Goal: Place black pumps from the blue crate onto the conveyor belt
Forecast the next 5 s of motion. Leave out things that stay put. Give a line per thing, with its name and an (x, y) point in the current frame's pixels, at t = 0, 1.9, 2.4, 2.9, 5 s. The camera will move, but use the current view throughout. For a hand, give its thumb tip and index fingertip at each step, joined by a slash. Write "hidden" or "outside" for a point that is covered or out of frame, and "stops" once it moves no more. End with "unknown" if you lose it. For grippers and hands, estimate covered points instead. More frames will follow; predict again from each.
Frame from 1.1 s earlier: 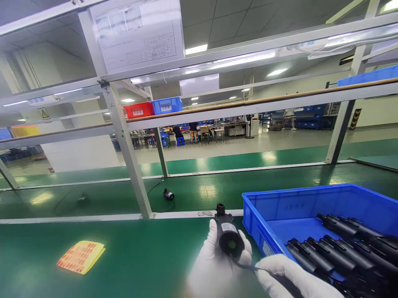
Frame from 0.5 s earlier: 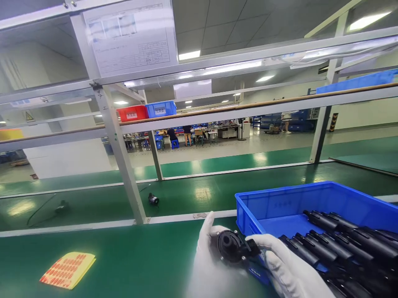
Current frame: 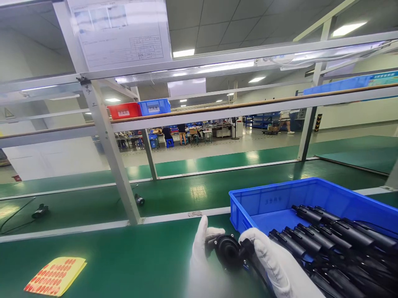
black pump with cable: (230, 251) (249, 255) (237, 163) (222, 182) hidden
left hand: (208, 235)/(210, 223) (242, 246)/(223, 216) (174, 246)/(174, 245) (182, 196)/(181, 193) unknown

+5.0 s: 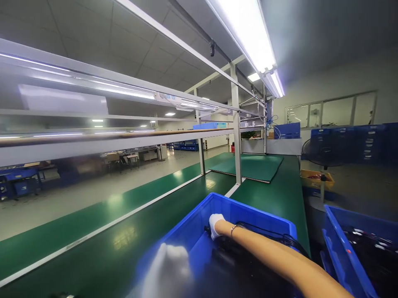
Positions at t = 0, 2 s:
black pump with cable: (211, 230) outside
right hand: (206, 229)/(208, 225) outside

